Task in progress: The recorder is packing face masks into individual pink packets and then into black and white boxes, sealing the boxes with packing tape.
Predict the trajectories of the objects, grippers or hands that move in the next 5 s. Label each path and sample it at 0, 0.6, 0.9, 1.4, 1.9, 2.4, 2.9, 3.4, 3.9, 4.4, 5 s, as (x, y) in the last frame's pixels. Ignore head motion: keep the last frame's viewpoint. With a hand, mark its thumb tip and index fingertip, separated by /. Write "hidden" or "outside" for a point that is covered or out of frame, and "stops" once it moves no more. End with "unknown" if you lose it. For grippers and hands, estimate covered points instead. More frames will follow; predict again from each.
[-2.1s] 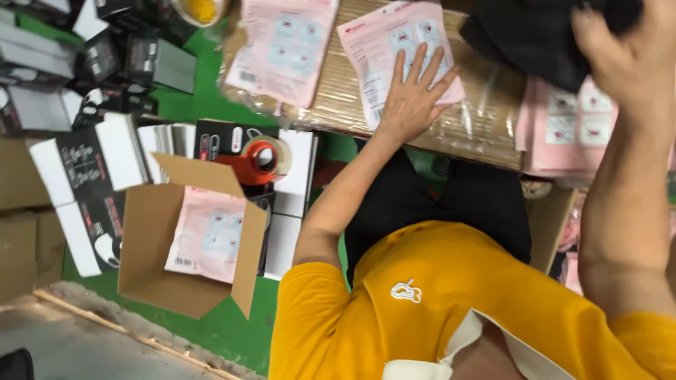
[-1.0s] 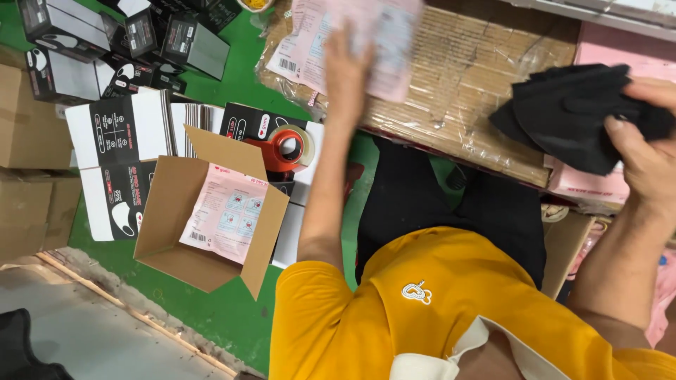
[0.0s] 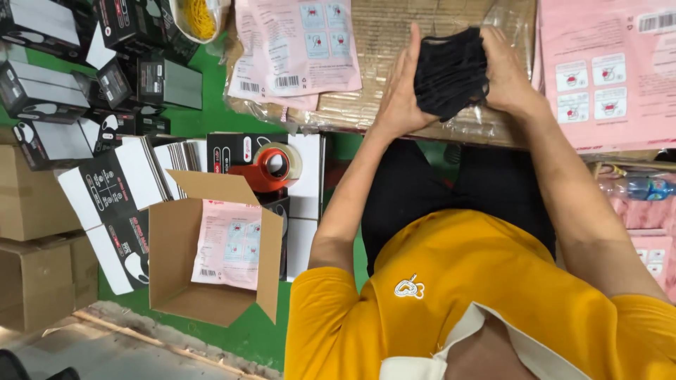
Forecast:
bundle of black masks: (451, 72) (591, 143) (447, 59) (445, 39) (435, 49) (470, 102) outside outside (641, 115) (587, 113) hidden
pink mask packet: (610, 74) (610, 74) (610, 74) (610, 74) (610, 74) (610, 74) (601, 60) (589, 75) (616, 141) (573, 121) (547, 106)
left hand: (455, 102)/(408, 24) (399, 144)/(388, 59) (368, 76)/(379, 37) (443, 111)/(409, 24) (424, 68)/(409, 42) (457, 117)/(476, 95) (593, 122)/(600, 105) (614, 103)/(623, 94) (638, 111)/(673, 44) (560, 129)/(564, 92) (543, 82)/(544, 69)
right hand: (455, 82)/(465, 48) (508, 29)/(502, 8) (464, 16)/outside (470, 30)/outside (442, 82)/outside (465, 98)/(490, 23) outside (647, 125)/outside (625, 115)/(626, 98) (570, 128)/(563, 92) (564, 80)/(592, 76)

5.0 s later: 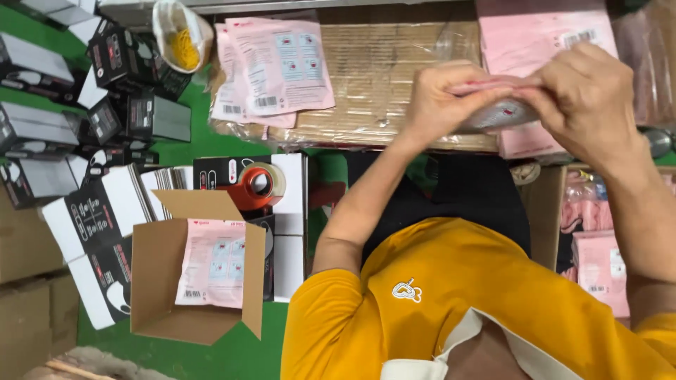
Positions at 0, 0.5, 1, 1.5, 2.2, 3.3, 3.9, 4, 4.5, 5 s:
pink mask packet: (496, 106) (452, 113) (316, 70) (318, 62) stops
bundle of black masks: hidden hidden hidden hidden (433, 91) (463, 74) (454, 79) (449, 77) (433, 72) (453, 111)
left hand: (503, 95)/(503, 84) (451, 86)/(457, 76) (272, 38)/(264, 42) (408, 80)/outside (437, 107)/(399, 37) (381, 112)/(425, 70) (440, 95)/(440, 81) (435, 92)/(432, 74) (400, 91)/(420, 77) (446, 118)/(458, 77)
right hand: (521, 93)/(544, 89) (491, 95)/(510, 89) unknown

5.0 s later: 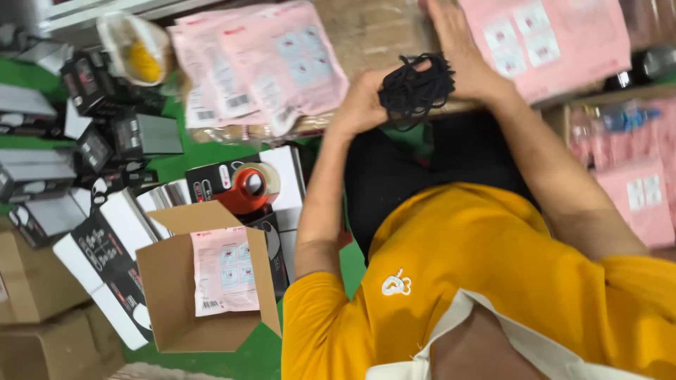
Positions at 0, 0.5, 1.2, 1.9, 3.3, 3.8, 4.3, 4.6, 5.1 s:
bundle of black masks: (417, 90) outside (576, 16) hidden hidden hidden hidden hidden hidden
pink mask packet: (549, 42) (528, 27) (531, 66) (510, 75) (375, 68) (307, 68) stops
bundle of black masks: hidden hidden hidden hidden hidden hidden outside (474, 11) (464, 54)
left hand: (411, 98)/(414, 54) (553, 72)/(558, 67) (565, 28)/outside (520, 66)/(521, 19) (330, 28)/(341, 56) (258, 15)/(189, 14) (436, 42)/outside (434, 60)/outside (419, 90)/(416, 52)
right hand: (415, 72)/(424, 9) outside (583, 35)/(607, 6) (542, 74)/(529, 57) (396, 6)/outside unknown

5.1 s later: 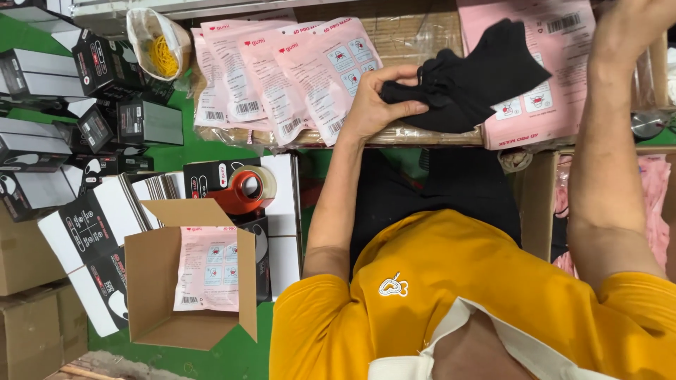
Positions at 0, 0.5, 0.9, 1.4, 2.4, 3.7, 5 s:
bundle of black masks: (470, 82) (455, 73) (457, 81) (415, 57) (453, 76) (644, 91) (575, 89)
pink mask packet: (539, 95) (539, 95) (539, 95) (539, 95) (539, 95) (539, 95) (563, 100)
left hand: (425, 110)/(426, 75) (417, 102)/(415, 60) (449, 95)/(418, 48) (429, 93)/(370, 15) (356, 74)/(408, 49) (572, 52)/(552, 28) (559, 65)/outside
right hand: (550, 25)/(549, 33) (513, 51)/(524, 33) (477, 75)/(475, 70) (422, 90)/(438, 34) (487, 45)/(486, 30) (601, 101)/(617, 78) (581, 106)/(593, 63)

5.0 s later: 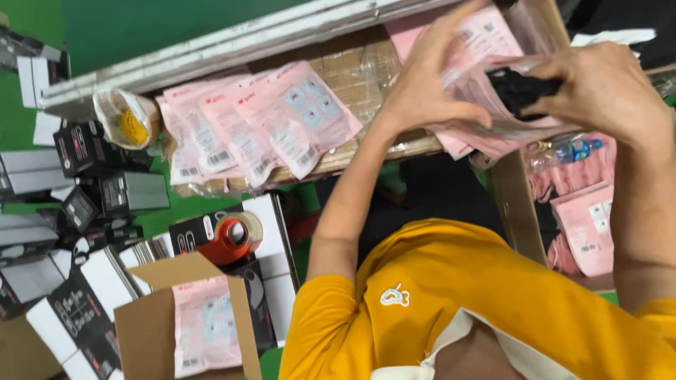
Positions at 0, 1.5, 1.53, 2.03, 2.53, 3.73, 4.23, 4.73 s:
pink mask packet: (491, 106) (291, 97) (287, 94) (276, 102) stops
bundle of black masks: hidden hidden hidden hidden outside (424, 2) (473, 61) (493, 74)
left hand: (497, 71)/(497, 13) (342, 92)/(321, 70) (339, 96)/(320, 74) (342, 32)/outside outside (434, 15)/outside (453, 78)/(432, 36) (377, 82)/(414, 57)
right hand: (528, 104)/(530, 65) (339, 81)/(338, 66) (338, 59)/(337, 44) unknown

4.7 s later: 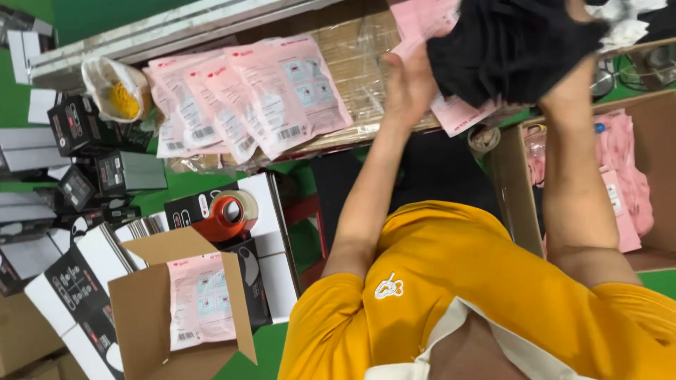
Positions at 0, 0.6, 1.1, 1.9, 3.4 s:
bundle of black masks: (509, 51) (472, 40) (592, 44) (511, 2) hidden
pink mask packet: (454, 100) (454, 100) (484, 57) (418, 30) (432, 73)
left hand: (384, 61)/(424, 33) (462, 61)/(459, 26) (501, 53)/(484, 40) (480, 18)/outside (451, 46)/(447, 37)
right hand: (531, 16)/(545, 5) (466, 55)/outside (587, 45)/(589, 36) (513, 12)/outside (474, 46)/(488, 38)

